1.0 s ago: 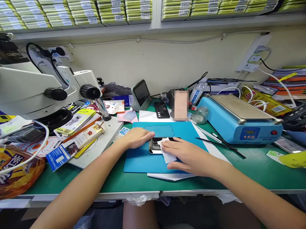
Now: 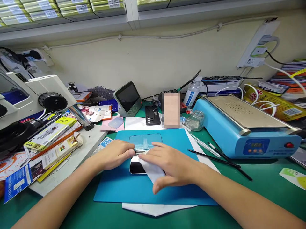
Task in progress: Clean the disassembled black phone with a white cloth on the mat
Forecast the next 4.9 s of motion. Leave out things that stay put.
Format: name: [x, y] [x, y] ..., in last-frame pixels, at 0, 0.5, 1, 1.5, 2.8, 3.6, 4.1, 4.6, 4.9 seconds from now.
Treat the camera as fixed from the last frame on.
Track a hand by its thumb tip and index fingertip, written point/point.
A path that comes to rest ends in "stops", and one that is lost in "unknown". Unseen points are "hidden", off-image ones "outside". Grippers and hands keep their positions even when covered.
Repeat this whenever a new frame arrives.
white cloth: [152, 169] [152, 174] [158, 169] [148, 175] hidden hidden [176, 143] [176, 145] [170, 148]
clear glass screen protector: [146, 141] [146, 141] [146, 141] [146, 141] [152, 155] [151, 161] stops
left hand: [136, 150]/[126, 157] [137, 151]/[127, 158] [138, 151]/[127, 158] [133, 142]/[133, 136] [141, 163]/[145, 146] [143, 175]/[150, 154] [144, 175]/[151, 153] [145, 176]/[153, 154] [145, 175]/[153, 155]
right hand: [150, 196]/[139, 160] [149, 199]/[138, 163] [148, 189]/[142, 161] [150, 173]/[143, 171] [158, 144]/[157, 145] [162, 175]/[153, 151] [169, 137]/[167, 140] [176, 145]/[174, 147] [168, 147]/[168, 149]

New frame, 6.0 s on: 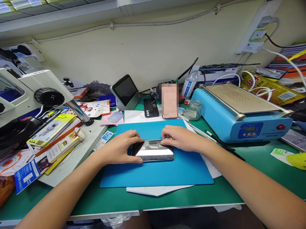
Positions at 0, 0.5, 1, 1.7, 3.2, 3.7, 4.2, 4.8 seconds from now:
white cloth: [163, 142] [157, 149] [151, 155] [147, 157] [146, 158] [150, 153] [145, 157] [146, 156]
black phone: [153, 151] [152, 151] [146, 152] stops
right hand: [160, 142]/[165, 141] [158, 143]/[162, 144] [154, 154]/[154, 157] [151, 155]/[148, 156] [149, 156]/[144, 157] [149, 154]/[147, 155] [149, 156]/[146, 157] [147, 165]/[144, 156]

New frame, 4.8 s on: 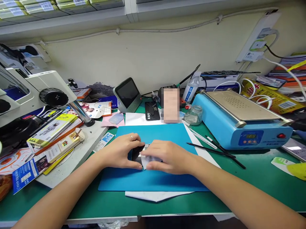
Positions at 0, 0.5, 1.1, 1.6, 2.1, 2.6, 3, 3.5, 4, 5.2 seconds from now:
white cloth: [146, 160] [152, 164] [151, 167] [153, 165] [152, 164] [143, 159] [151, 159] [146, 161] [150, 168] [152, 168]
right hand: [148, 169]/[144, 160] [147, 169]/[149, 164] [147, 173]/[145, 163] [146, 171]/[146, 164] [147, 165]/[147, 164] [147, 166]/[147, 163] [149, 157]/[147, 162] [151, 158]/[145, 162] [149, 161]/[145, 163] [149, 185]/[141, 162]

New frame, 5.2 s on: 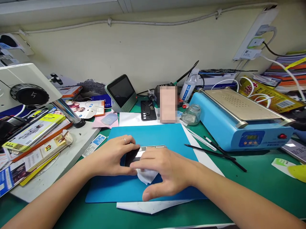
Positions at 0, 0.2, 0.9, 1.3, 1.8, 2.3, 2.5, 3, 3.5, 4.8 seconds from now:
white cloth: [147, 175] [147, 172] [142, 167] [142, 168] [147, 169] [147, 169] [149, 160] [151, 164] [145, 160] [142, 165]
right hand: [142, 197]/[134, 167] [141, 195]/[135, 168] [143, 175]/[139, 168] [143, 171]/[138, 163] [145, 166]/[139, 160] [147, 165]/[142, 165] [148, 160]/[146, 164] [153, 161]/[150, 163] [147, 162]/[146, 165] [146, 168]/[143, 166]

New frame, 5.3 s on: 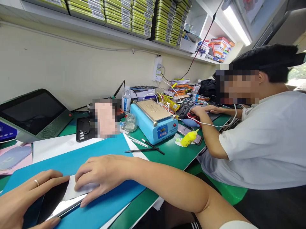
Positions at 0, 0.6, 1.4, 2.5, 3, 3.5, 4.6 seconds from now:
white cloth: [76, 189] [75, 184] [82, 178] [81, 186] [70, 190] [68, 188] [47, 201]
black phone: hidden [64, 197] [79, 182] [74, 186] [70, 188] [73, 188] [68, 191]
right hand: [79, 209]/[79, 191] [84, 200]/[77, 190] [78, 193]/[67, 176] [71, 217]/[67, 189] [66, 226]/[67, 198] [68, 224]/[64, 193] outside/[56, 206]

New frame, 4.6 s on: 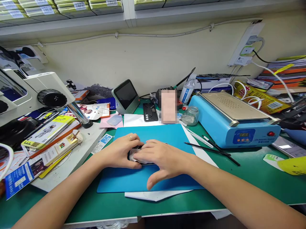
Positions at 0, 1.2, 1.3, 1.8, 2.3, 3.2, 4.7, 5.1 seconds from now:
white cloth: [137, 156] [156, 156] [155, 158] [155, 157] [153, 158] [158, 154] [154, 160] [154, 161]
right hand: [146, 189]/[140, 163] [149, 172]/[143, 155] [148, 174]/[142, 155] [150, 170]/[144, 155] [150, 173]/[145, 156] [152, 169]/[148, 152] [149, 167]/[147, 154] [149, 159]/[148, 153]

